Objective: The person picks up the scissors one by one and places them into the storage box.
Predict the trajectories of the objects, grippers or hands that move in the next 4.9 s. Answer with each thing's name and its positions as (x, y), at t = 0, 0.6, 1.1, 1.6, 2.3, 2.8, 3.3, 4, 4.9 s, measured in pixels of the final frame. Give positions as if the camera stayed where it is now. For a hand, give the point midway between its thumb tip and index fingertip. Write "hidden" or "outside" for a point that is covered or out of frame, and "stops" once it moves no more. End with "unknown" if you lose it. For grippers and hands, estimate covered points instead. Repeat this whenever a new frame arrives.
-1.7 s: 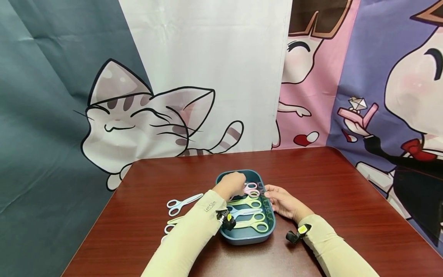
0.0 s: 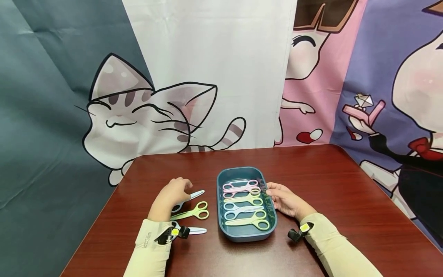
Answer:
light blue scissors: (188, 199) (188, 198) (190, 194) (208, 188) (244, 189) (246, 192) (245, 194) stops
left hand: (189, 194) (187, 199) (189, 196) (208, 191) (242, 193) (248, 196) (246, 198) stops

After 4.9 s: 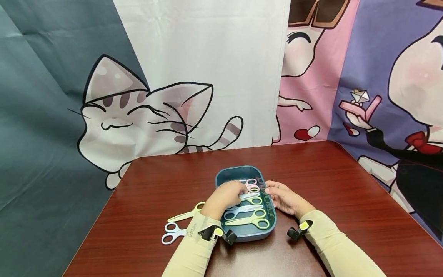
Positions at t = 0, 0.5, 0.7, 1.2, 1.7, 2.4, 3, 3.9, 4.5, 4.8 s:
light green scissors: (190, 214) (190, 214) (190, 214) (190, 214) (192, 214) (192, 206) (214, 203) (250, 206) (249, 210) (249, 209)
left hand: (243, 198) (243, 190) (232, 179) (198, 193) (188, 215) (184, 210) (208, 205) (246, 207) (243, 212) (242, 211)

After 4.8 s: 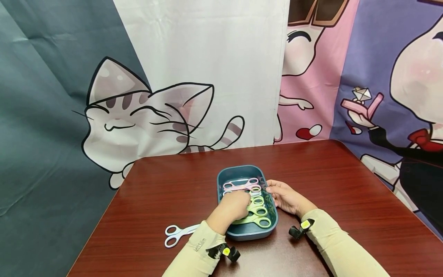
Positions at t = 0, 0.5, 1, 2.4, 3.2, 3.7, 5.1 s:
light blue scissors: (183, 232) (183, 232) (183, 232) (183, 232) (183, 232) (186, 228) (210, 199)
left hand: (244, 210) (244, 209) (245, 209) (246, 205) (204, 209) (193, 231) (215, 202)

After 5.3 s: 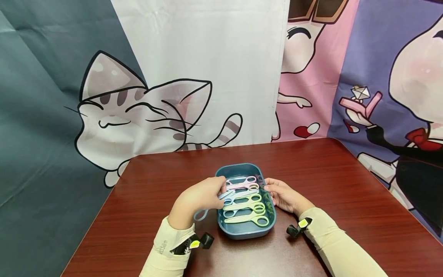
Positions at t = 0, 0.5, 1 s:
light blue scissors: (218, 199) (241, 208) (252, 212)
left hand: (221, 200) (244, 208) (255, 214)

